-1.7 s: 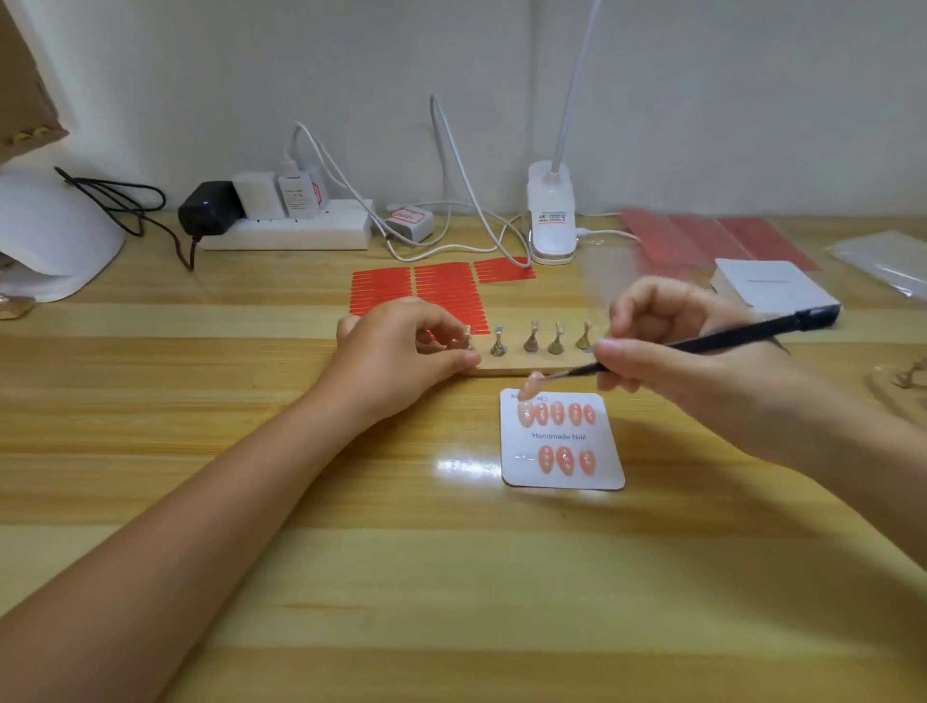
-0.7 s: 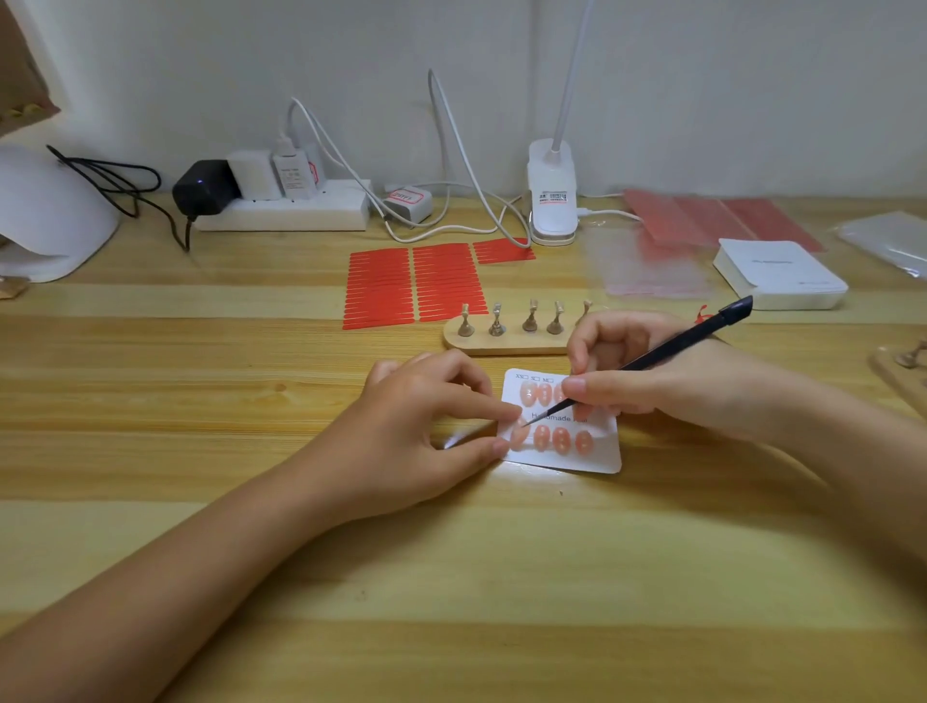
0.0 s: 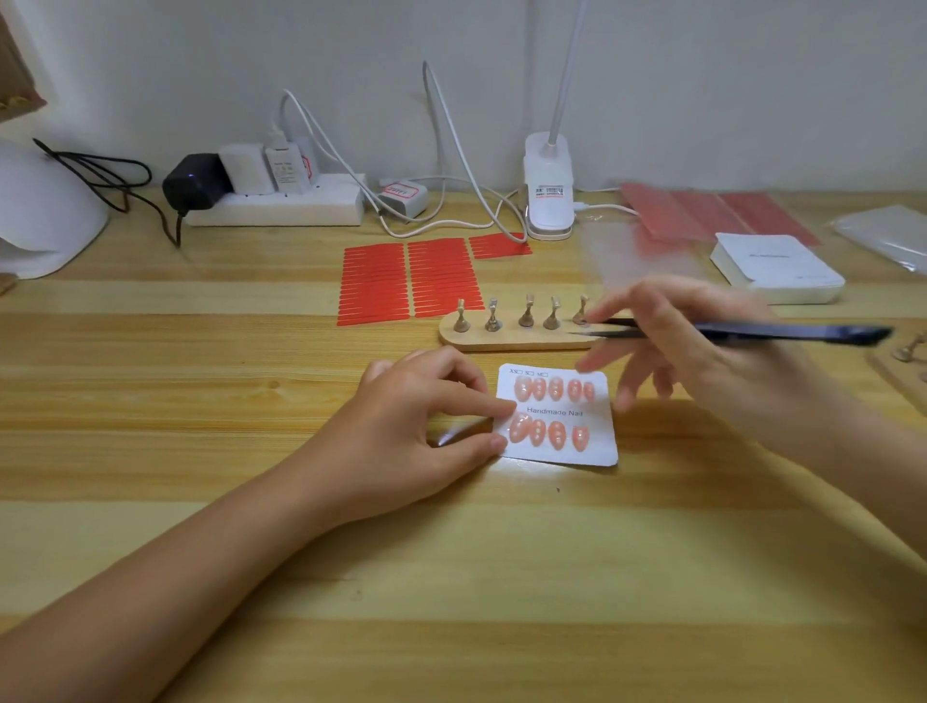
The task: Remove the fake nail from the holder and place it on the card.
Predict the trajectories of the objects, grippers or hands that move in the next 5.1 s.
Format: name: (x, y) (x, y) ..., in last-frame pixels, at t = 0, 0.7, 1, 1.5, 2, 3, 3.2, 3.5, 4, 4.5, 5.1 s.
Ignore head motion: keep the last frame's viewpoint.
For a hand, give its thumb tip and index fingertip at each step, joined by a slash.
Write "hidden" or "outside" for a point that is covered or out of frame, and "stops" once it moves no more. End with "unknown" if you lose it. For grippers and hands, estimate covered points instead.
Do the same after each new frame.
black tweezers: (731, 332) (590, 458) (584, 459) (603, 455) (594, 462) (659, 386) (660, 390) (663, 388) (668, 388) (812, 300) (712, 406)
left hand: (511, 442)/(532, 410) (537, 444)/(530, 403) (525, 441)/(533, 406) (524, 442)/(527, 405) (523, 446)/(522, 415) (520, 441)/(528, 401) (533, 445)/(528, 403) (530, 443)/(526, 404) (522, 442)/(526, 405) (517, 444)/(522, 415) (521, 438)/(519, 425)
right hand: (624, 288)/(587, 326) (512, 435)/(530, 407) (512, 431)/(529, 407) (520, 430)/(542, 411) (514, 435)/(532, 417) (567, 403)/(594, 409) (566, 397)/(598, 412) (567, 391)/(598, 406) (572, 388)/(600, 407) (673, 258)/(673, 303) (729, 387)/(698, 370)

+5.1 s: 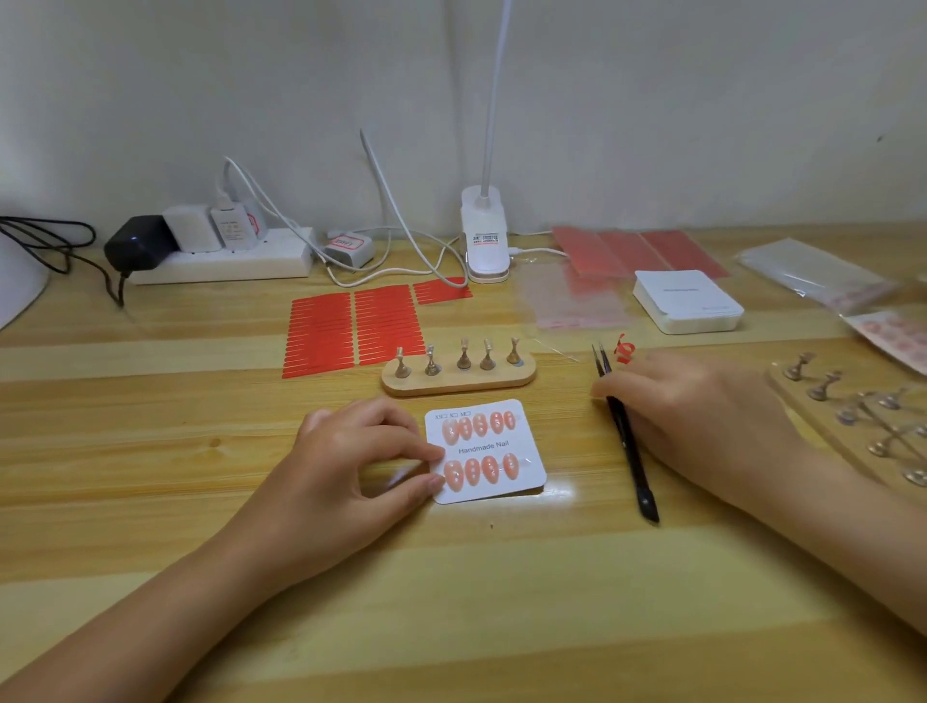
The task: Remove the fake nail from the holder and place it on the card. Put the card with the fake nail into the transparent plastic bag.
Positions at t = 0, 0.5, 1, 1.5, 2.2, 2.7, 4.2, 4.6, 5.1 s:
transparent plastic bag: (569, 294) (569, 294) (573, 287) (571, 284) (613, 221) (499, 309) (451, 461) (437, 455) (372, 453)
left hand: (449, 480)/(454, 466) (446, 476)/(457, 469) (439, 468)/(459, 468) (437, 464)/(457, 467) (436, 452)/(461, 428) (529, 391)/(511, 294) (436, 491)/(445, 398) (404, 447)/(427, 399) (361, 442)/(374, 415)
right hand: (649, 414)/(618, 401) (623, 341)/(579, 338) (580, 311)/(575, 316) (578, 297)/(586, 308) (663, 183)/(659, 201) (543, 295)/(530, 310) (413, 424)/(448, 450) (402, 426)/(438, 456) (454, 524)/(435, 427)

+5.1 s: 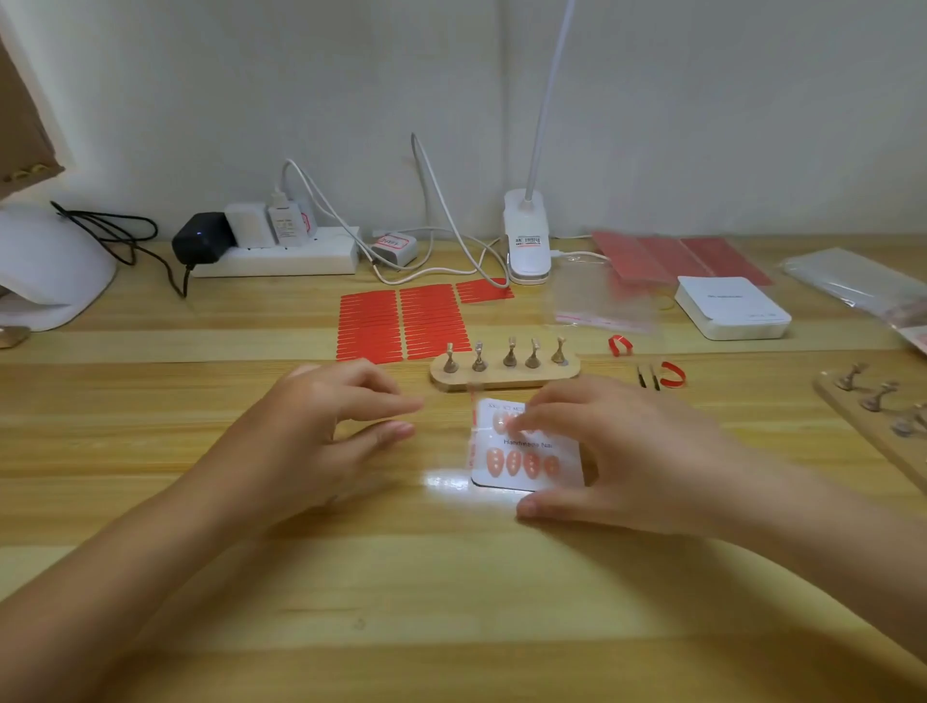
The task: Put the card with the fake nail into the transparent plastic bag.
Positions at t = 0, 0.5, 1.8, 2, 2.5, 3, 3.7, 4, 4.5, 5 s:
pink fake nail: (494, 462) (552, 458) hidden hidden hidden hidden hidden hidden hidden hidden
white nail display card: (527, 445) (576, 449) (617, 452) (604, 456) (617, 461) (606, 471) (608, 465) (591, 448) (600, 449) (574, 459)
transparent plastic bag: (427, 442) (445, 456) (507, 460) (506, 461) (507, 470) (514, 467) (515, 469) (513, 473) (516, 470) (522, 467)
left hand: (422, 430)/(431, 406) (431, 443)/(442, 418) (508, 463)/(519, 426) (501, 454)/(520, 426) (507, 431)/(523, 436) (503, 441)/(530, 441) (511, 448)/(534, 447) (526, 487)/(535, 429) (522, 506)/(528, 431) (525, 514)/(538, 421)
right hand: (512, 511)/(487, 421) (587, 469)/(607, 466) (646, 424)/(598, 400) (635, 431)/(589, 424) (651, 438)/(606, 447) (639, 442)/(599, 456) (641, 436)/(604, 454) (628, 431)/(595, 447) (634, 424)/(599, 424) (607, 435)/(584, 376)

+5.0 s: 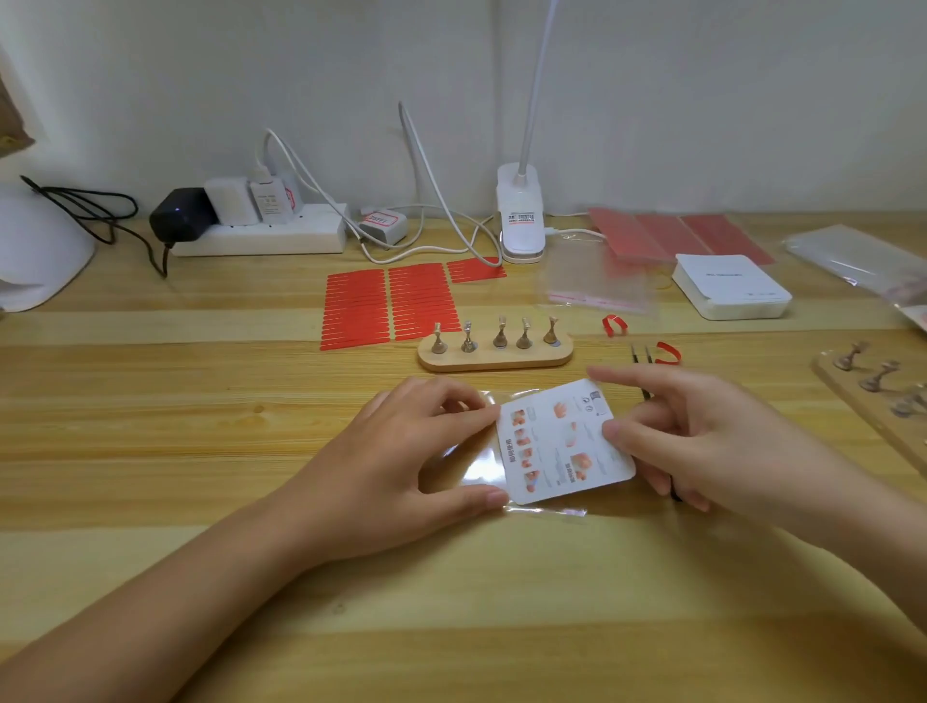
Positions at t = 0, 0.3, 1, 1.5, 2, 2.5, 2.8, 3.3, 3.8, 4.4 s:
white nail display card: (565, 441) (535, 432) (522, 428) (528, 400) (512, 416) (508, 419) (467, 425) (466, 440) (468, 433) (477, 433)
transparent plastic bag: (508, 449) (515, 441) (529, 428) (539, 402) (534, 417) (531, 418) (492, 435) (489, 452) (490, 451) (499, 453)
left hand: (510, 497)/(526, 402) (519, 519)/(521, 381) (570, 503)/(545, 341) (490, 369)/(414, 258) (499, 420)/(510, 373) (508, 428)/(517, 380) (472, 419)/(483, 386) (486, 416)/(492, 359) (532, 488)/(578, 429) (535, 499)/(584, 436)
right hand: (597, 416)/(574, 355) (564, 437)/(561, 376) (553, 430)/(561, 431) (586, 406)/(567, 399) (566, 427)/(553, 426) (575, 436)/(545, 426) (607, 379)/(603, 376) (542, 519)/(524, 513) (540, 536)/(540, 532) (532, 524)/(531, 532)

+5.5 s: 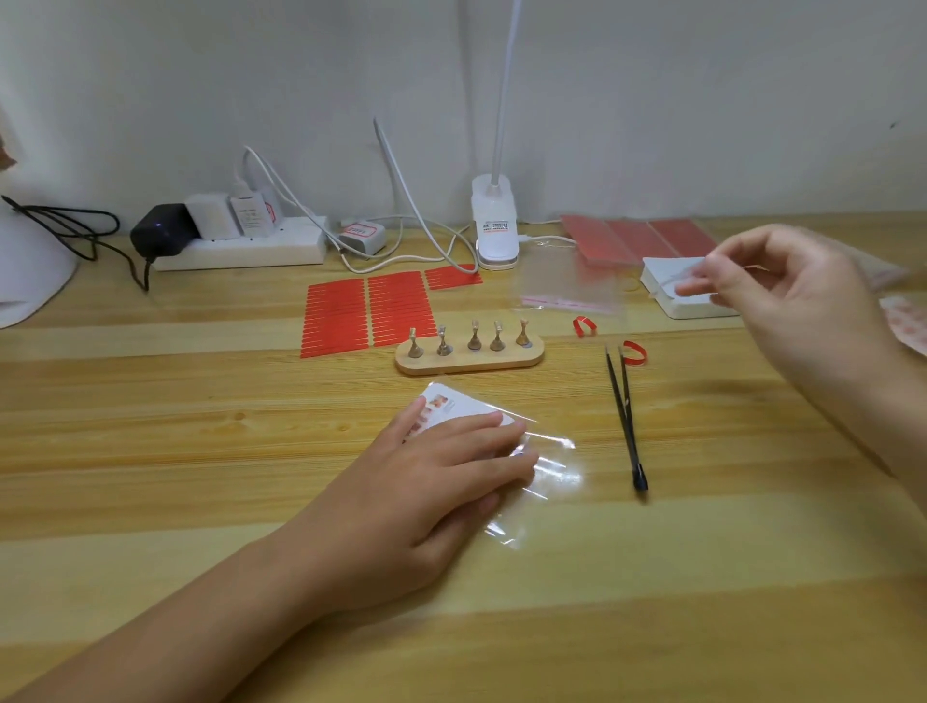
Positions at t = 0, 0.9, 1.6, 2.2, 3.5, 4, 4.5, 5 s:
white nail display card: (463, 431) (478, 432) (464, 415) (477, 414) (494, 425) (498, 424) (499, 427) (492, 431)
transparent plastic bag: (490, 454) (496, 454) (477, 427) (481, 422) (494, 425) (498, 424) (499, 427) (492, 431)
thin clear adhesive backing strip: (669, 286) hidden hidden (651, 312) stops
left hand: (498, 489)/(544, 456) (481, 574)/(497, 573) (459, 454)/(461, 450) (460, 445)/(460, 426) (466, 422)/(435, 469) (476, 418)/(429, 466) (478, 432)/(424, 450) (476, 441)/(480, 450)
right hand: (695, 251)/(700, 262) (648, 285)/(626, 278) (582, 300)/(587, 296) (536, 439)/(530, 435) (554, 424)/(568, 461) (553, 428)/(582, 457) (546, 437)/(588, 446) (545, 428)/(549, 440)

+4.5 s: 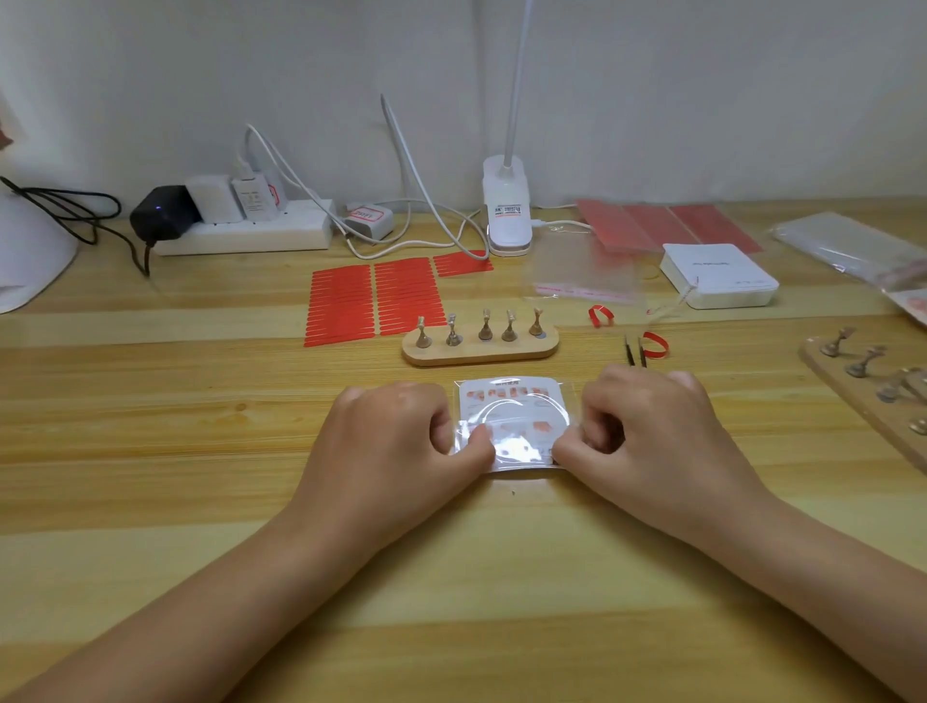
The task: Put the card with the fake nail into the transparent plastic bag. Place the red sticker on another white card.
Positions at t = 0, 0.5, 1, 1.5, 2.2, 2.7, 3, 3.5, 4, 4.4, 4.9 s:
white nail display card: (513, 423) (505, 427) (507, 431) (511, 424) (645, 257) outside outside stops
transparent plastic bag: (513, 423) (505, 427) (507, 431) (511, 424) (641, 255) outside outside stops
wooden nail holder with five metal pegs: (479, 344) (479, 344) (479, 344) (479, 344) (479, 344) (479, 344) (479, 344) (479, 344) (479, 344) (489, 350) (810, 364)
left hand: (489, 427)/(432, 446) (487, 437)/(492, 446) (451, 437)/(424, 476) (439, 450)/(427, 478) (421, 446)/(430, 481) (428, 441)/(464, 440) (427, 444)/(458, 444) (425, 435)/(437, 471) (419, 410)/(450, 429) (416, 415)/(451, 424) (420, 424)/(466, 413)
right hand: (561, 434)/(608, 445) (560, 424)/(564, 437) (561, 409)/(606, 464) (532, 438)/(544, 414) (697, 283)/(685, 276) outside outside (613, 212)/(670, 259) (528, 355)/(528, 271) (525, 361)/(531, 318) (798, 406)/(852, 381)

